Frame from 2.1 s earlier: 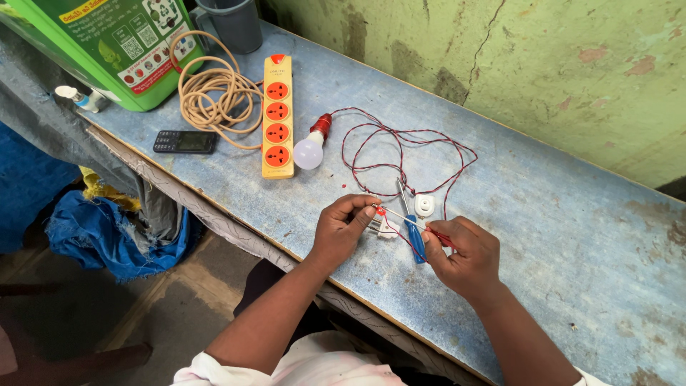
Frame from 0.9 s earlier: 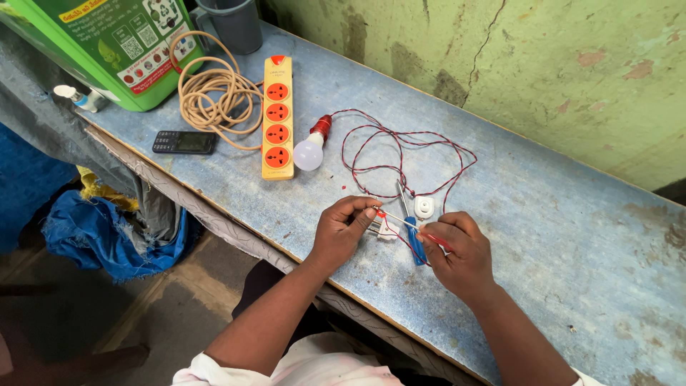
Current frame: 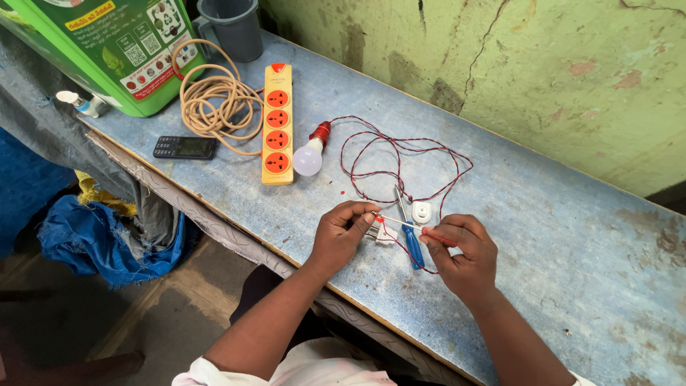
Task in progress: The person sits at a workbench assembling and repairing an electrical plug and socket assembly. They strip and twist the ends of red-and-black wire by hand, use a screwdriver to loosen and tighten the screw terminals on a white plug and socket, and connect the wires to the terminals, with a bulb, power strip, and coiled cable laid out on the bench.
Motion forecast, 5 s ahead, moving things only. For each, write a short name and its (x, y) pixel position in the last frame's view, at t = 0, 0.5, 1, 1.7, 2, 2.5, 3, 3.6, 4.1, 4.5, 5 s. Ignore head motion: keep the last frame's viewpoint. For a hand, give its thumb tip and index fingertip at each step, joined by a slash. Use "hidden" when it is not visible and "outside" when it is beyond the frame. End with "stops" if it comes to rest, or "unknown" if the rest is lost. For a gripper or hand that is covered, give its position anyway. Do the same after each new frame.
right hand: (422, 238)/(430, 229) (427, 239)/(434, 230) (426, 242)/(438, 223) (433, 245)/(429, 233) (428, 240)/(440, 227) (427, 244)/(437, 227) (442, 238)/(450, 227) (435, 235)/(435, 225) (433, 237)/(433, 226) (435, 236)/(430, 226) (428, 237)/(427, 228)

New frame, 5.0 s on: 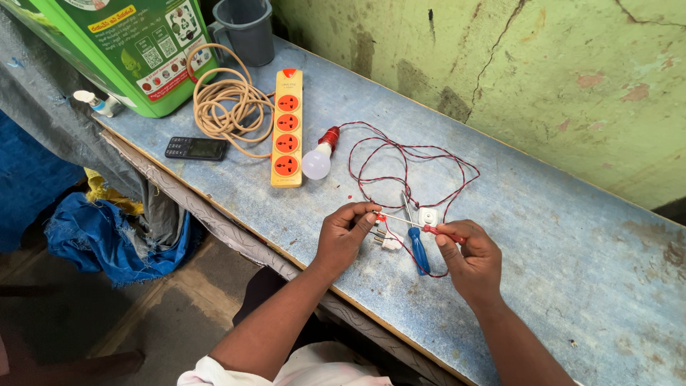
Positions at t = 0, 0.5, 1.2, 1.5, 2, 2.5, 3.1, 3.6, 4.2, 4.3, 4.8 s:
red-handled screwdriver: (428, 227) (427, 232) (425, 237) (452, 222) (462, 219) stops
small red plug insert with metal pins: (381, 217) (382, 221) (384, 222) (383, 220) (382, 225) (386, 225) (390, 232) (396, 228) (399, 234) (400, 233) (405, 231)
left hand: (375, 217)/(380, 210) (377, 219)/(381, 213) (378, 223)/(383, 216) (376, 220)/(380, 214) (376, 224)/(380, 217) (380, 223)/(385, 216) (386, 230)/(391, 220) (401, 234)/(401, 220) (402, 235)/(399, 228) (401, 234)/(399, 229) (404, 230)/(403, 224)
right hand: (439, 239)/(439, 230) (436, 244)/(433, 236) (431, 248)/(443, 234) (456, 230)/(465, 223) (469, 225)/(476, 220) (382, 253)/(384, 241) (419, 234)/(418, 225) (412, 239)/(415, 234) (408, 244)/(410, 245) (410, 243)/(412, 244) (410, 241)/(412, 232)

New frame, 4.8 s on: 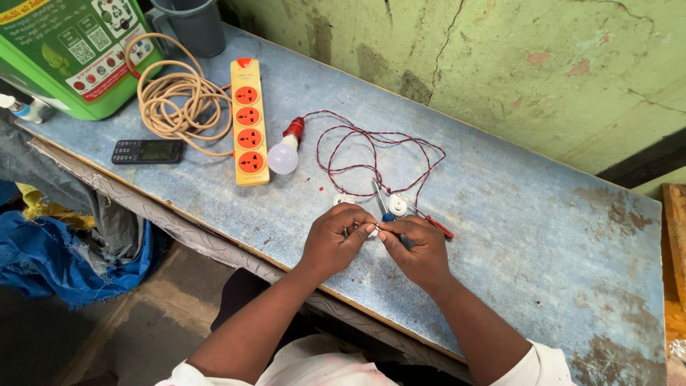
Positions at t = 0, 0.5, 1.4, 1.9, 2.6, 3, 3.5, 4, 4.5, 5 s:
left hand: (374, 227)/(372, 221) (371, 227)/(371, 219) (378, 231)/(383, 218) (383, 234)/(387, 220) (382, 230)/(382, 223) (382, 228)/(379, 223) (383, 229)/(385, 221) (383, 230)/(382, 225) (381, 231)/(379, 226) (382, 238)/(381, 235)
right hand: (381, 237)/(382, 227) (390, 230)/(391, 226) (392, 229)/(397, 227) (391, 229)/(398, 228) (390, 230)/(395, 228) (387, 230)/(393, 227) (390, 228)/(396, 225) (390, 230)/(394, 228) (387, 231)/(391, 228) (389, 237)/(392, 229)

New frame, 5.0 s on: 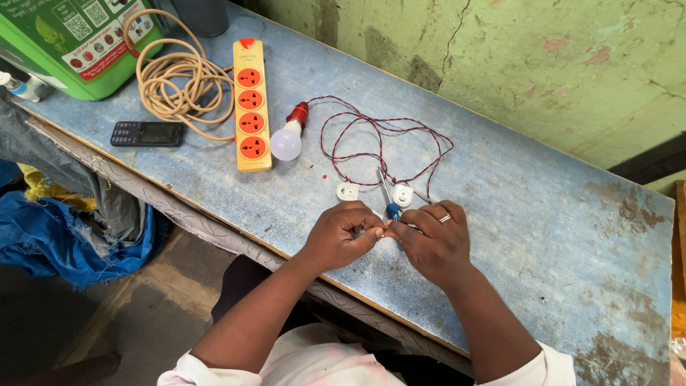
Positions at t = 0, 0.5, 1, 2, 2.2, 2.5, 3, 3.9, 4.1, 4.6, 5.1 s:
red-handled screwdriver: (427, 199) (427, 199) (497, 174) (406, 215) stops
small red plug insert with metal pins: hidden (366, 238) (355, 211) (356, 204) stops
left hand: (381, 234)/(380, 231) (368, 226)/(371, 226) (348, 199)/(354, 199) (351, 194)/(356, 192) stops
right hand: (388, 233)/(391, 226) (445, 200)/(453, 197) (497, 180)/(499, 178) (414, 220)/(416, 215) (412, 217)/(416, 214) (408, 216)/(413, 211) (407, 214)/(410, 210) (399, 222)/(412, 211) stops

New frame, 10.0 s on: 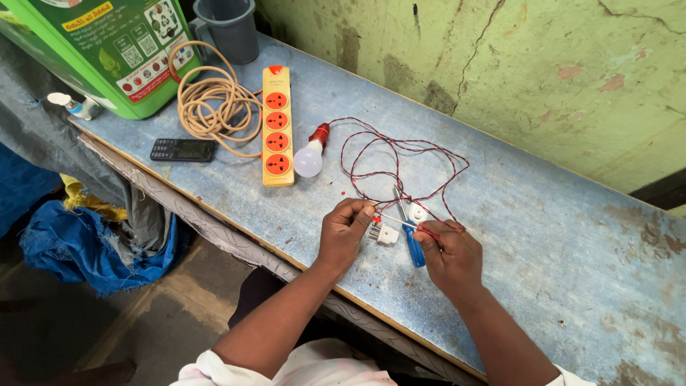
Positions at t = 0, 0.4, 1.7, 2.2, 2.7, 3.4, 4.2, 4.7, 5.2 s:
red-handled screwdriver: (420, 227) (422, 228) (429, 244) (472, 261) (419, 251) (423, 242) (427, 244) (424, 242) (420, 243)
small red plug insert with metal pins: (376, 219) (382, 217) (374, 221) (384, 228) (401, 247) (406, 252) (407, 253) (407, 249) (407, 247)
left hand: (372, 210)/(375, 210) (377, 213)/(382, 206) (368, 210)/(380, 213) (383, 221)/(385, 221) (406, 254)/(406, 239) (404, 245)/(411, 247) (405, 245)/(413, 247) (407, 241)/(411, 240) (407, 240)/(410, 237)
right hand: (412, 235)/(421, 226) (415, 235)/(425, 225) (422, 251)/(435, 241) (452, 252)/(460, 247) (414, 247)/(417, 241) (413, 242)/(422, 238) (420, 241)/(422, 235) stops

